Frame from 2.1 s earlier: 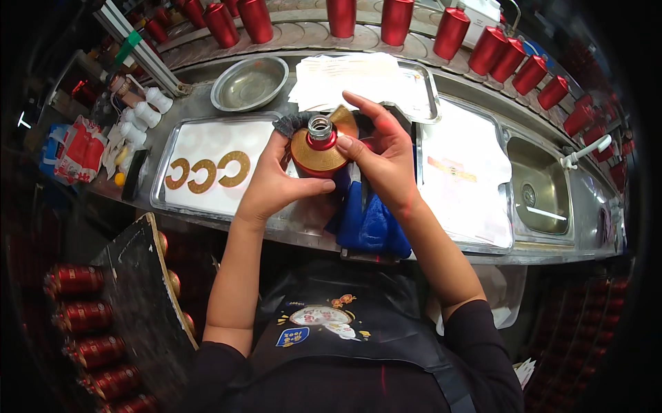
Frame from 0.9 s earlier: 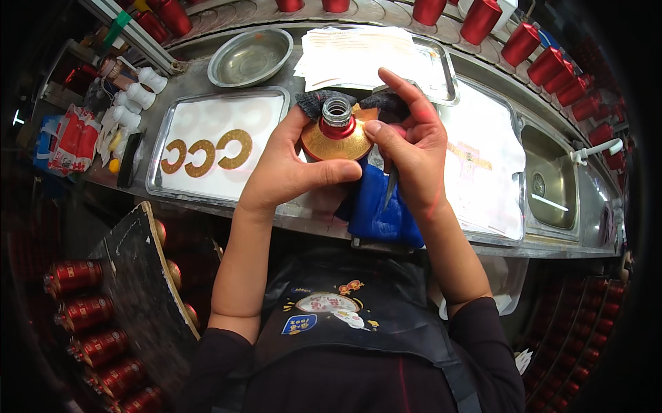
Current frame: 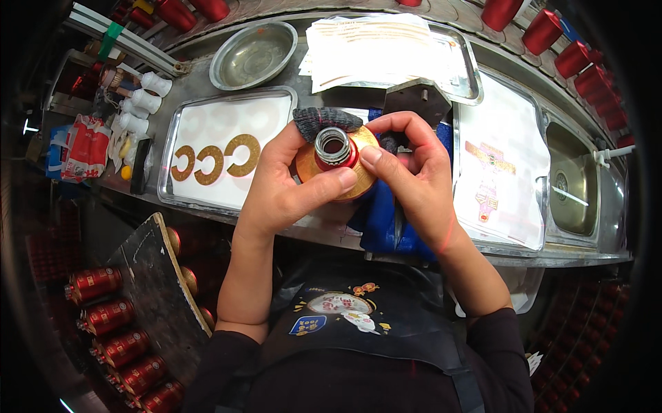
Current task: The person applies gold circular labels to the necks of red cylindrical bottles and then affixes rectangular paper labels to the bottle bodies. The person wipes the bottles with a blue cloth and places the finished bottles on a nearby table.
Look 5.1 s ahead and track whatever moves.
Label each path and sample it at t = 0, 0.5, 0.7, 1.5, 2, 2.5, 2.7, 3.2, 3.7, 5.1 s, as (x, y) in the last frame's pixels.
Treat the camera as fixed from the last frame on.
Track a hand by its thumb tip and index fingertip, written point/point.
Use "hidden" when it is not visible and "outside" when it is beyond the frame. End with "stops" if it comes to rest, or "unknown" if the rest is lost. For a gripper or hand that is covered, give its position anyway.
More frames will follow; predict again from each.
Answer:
red bottle: (336, 167) (339, 166) (339, 164) (342, 165) (343, 168) (344, 171) (347, 169) (349, 168) (355, 170) (336, 167)
gold ring label: (351, 180) (360, 160) (359, 157) (341, 176) (346, 178) (347, 178) (350, 176) (349, 173) (356, 176) (335, 174)
dark blue scraper: (398, 227) (406, 231) (401, 229) (428, 170) (411, 127) (419, 141) (398, 169) (380, 189) (365, 212) (366, 191)
left hand: (349, 176)/(348, 122) (352, 173)/(347, 122) (355, 173)/(348, 121) (365, 182)/(355, 126) (357, 203)/(348, 118) (358, 202)/(350, 118) (356, 202)/(349, 120) (359, 192)/(342, 120) (380, 183)/(337, 130) (373, 205)/(330, 128)
right hand: (362, 150)/(367, 126) (366, 172)/(369, 134) (365, 163)/(369, 134) (420, 109)/(401, 113) (397, 124)/(405, 101) (413, 137)/(427, 111) (402, 182)/(400, 176) (385, 215)/(371, 209) (371, 226)/(360, 231) (368, 204)/(358, 197)

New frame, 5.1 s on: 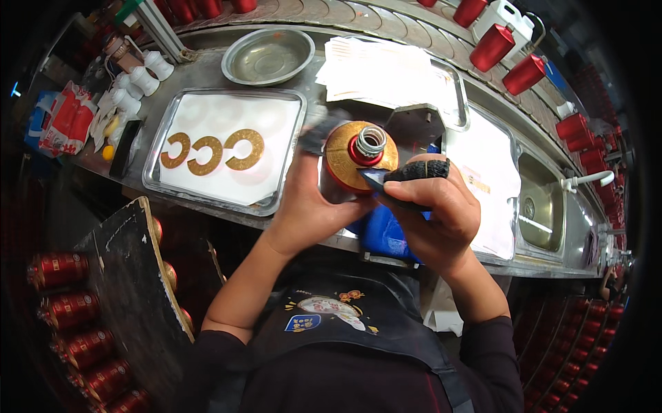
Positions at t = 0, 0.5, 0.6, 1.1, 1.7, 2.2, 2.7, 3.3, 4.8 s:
red bottle: (355, 166) (361, 164) (358, 166) (354, 171) (344, 180) (346, 182) (352, 178) (358, 186) (368, 161)
gold ring label: (355, 171) (353, 169) (359, 174) (354, 181) (340, 192) (345, 195) (349, 201) (359, 206) (367, 158)
dark blue scraper: (391, 185) (382, 183) (342, 209) (387, 218) (389, 124) (405, 155) (405, 139) (369, 111) (402, 179)
left hand: (384, 203)/(353, 131) (379, 184)/(343, 139) (386, 185)/(340, 141) (380, 194)/(336, 143) (340, 222)/(344, 141) (366, 213)/(340, 148) (357, 237)/(348, 132) (366, 231)/(358, 146) (386, 179)/(351, 119)
right hand: (388, 198)/(389, 187) (376, 206)/(371, 189) (351, 226)/(337, 218) (380, 225)/(387, 206) (377, 123)/(383, 109) (391, 154)/(399, 138) (387, 127)/(391, 113) (345, 118)/(345, 102) (389, 187)/(394, 182)

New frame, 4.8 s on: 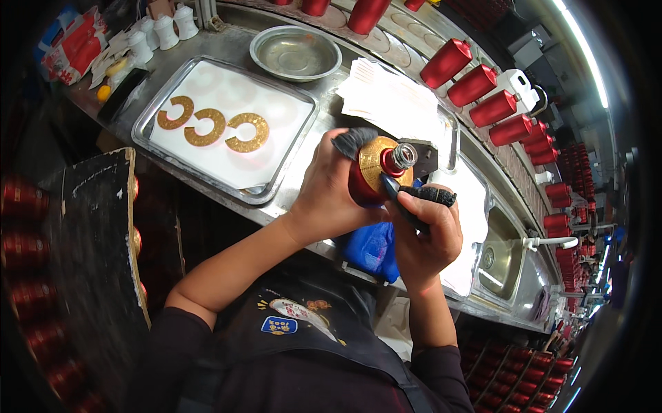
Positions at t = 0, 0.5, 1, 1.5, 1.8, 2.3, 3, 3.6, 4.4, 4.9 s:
red bottle: (374, 177) (376, 175) (370, 180) (372, 176) (378, 154) (403, 222) (404, 210) stops
gold ring label: (376, 173) (378, 176) (371, 185) (372, 189) (383, 140) (422, 174) (421, 168) (421, 168) hidden hidden
dark blue scraper: (404, 199) (362, 218) (409, 205) (411, 156) (431, 196) (402, 280) (423, 270) (466, 182) (397, 317) (404, 316)
left hand: (383, 197)/(372, 136) (381, 204)/(364, 146) (369, 213)/(361, 147) (361, 229)/(358, 150) (386, 184)/(356, 110) (425, 209)/(386, 172) (342, 76)/(324, 62) (466, 127)/(462, 111) (366, 254)/(362, 226) (362, 256)/(370, 201)
right hand: (388, 204)/(399, 200) (357, 233)/(352, 223) (402, 196)/(416, 183) (408, 140)/(409, 131) (441, 187)/(439, 175) (375, 278)/(420, 236) (417, 256)/(429, 224) (468, 148)/(465, 123) (396, 273)/(400, 279) (400, 269)/(402, 275)

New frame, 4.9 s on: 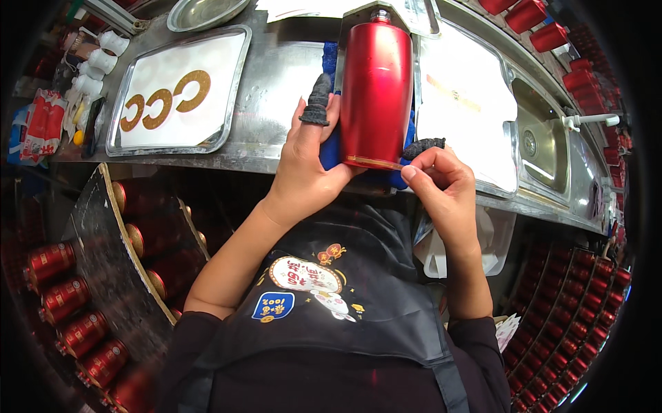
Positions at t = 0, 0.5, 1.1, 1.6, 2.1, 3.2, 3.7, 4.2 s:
dark blue scraper: (428, 234) (437, 232) (433, 235) (429, 234) (432, 231) (427, 229) (426, 221) (425, 222)
thin gold strip label: (374, 163) (395, 167) (382, 166) (383, 168) (383, 168) (382, 167) (376, 164) (376, 162)
left hand: (356, 167)/(335, 97) (375, 161)/(341, 99) (358, 154)/(334, 113) (357, 155)/(331, 115) (358, 160)/(333, 100) (359, 161)/(327, 98) (343, 190)/(342, 165) (338, 188)/(341, 162)
right hand: (406, 170)/(413, 177) (419, 173)/(423, 180) (417, 175)/(422, 184) (414, 176)/(419, 183) (413, 173)/(417, 182) (404, 171)/(412, 177) (403, 168)/(410, 175) (403, 166)/(409, 173)

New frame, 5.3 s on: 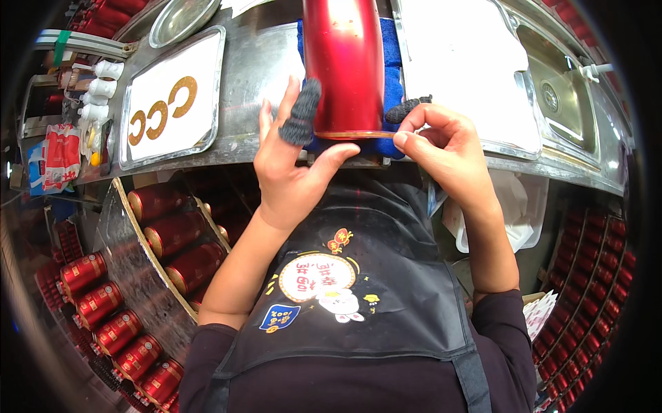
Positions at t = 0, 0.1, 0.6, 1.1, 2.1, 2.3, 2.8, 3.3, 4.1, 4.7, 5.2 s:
thin gold strip label: (362, 134) (364, 135) (369, 134) (365, 135) (382, 131) (358, 135) (362, 135) (365, 133) (363, 136) (384, 132) (358, 135)
left hand: (349, 150)/(323, 98) (341, 159)/(317, 117) (343, 163)/(342, 140) (360, 136)/(345, 91) (357, 142)/(359, 113) (345, 142)/(319, 95) (335, 161)/(326, 140) (363, 150)/(376, 127) (334, 160)/(326, 141) (349, 152)/(366, 129) (340, 153)/(318, 116)

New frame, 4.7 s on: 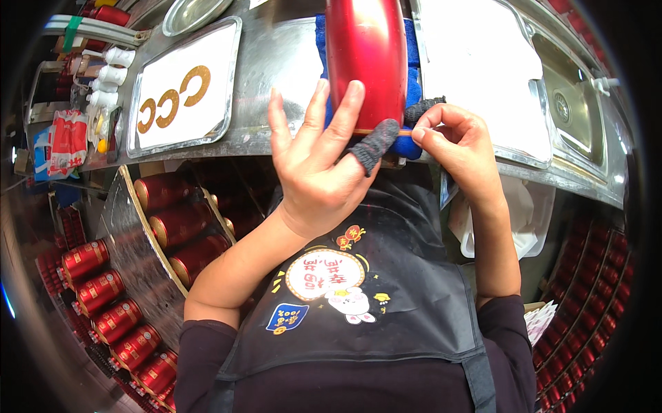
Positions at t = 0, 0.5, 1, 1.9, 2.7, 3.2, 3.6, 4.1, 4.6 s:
dark blue scraper: (447, 189) (444, 195) (449, 195) (440, 190) (444, 192) (437, 187) (416, 195) (385, 206) (374, 203)
thin gold strip label: (401, 132) (375, 133) (382, 134) (374, 132) (387, 133) (379, 131) stops
left hand: (365, 150)/(384, 128) (355, 150)/(336, 112) (353, 158)/(349, 135) (368, 138)/(351, 96) (352, 153)/(359, 131) (364, 131)/(369, 91) (335, 126)/(325, 84) (336, 129)/(323, 92) (342, 170)/(338, 139)
right hand: (412, 131)/(415, 133) (408, 137)/(413, 139) (415, 137)/(419, 139) (407, 134)/(411, 135) (409, 134)/(413, 137) (406, 131)/(409, 133) (362, 134)/(408, 110) (367, 134)/(404, 106) (351, 131)/(404, 101)

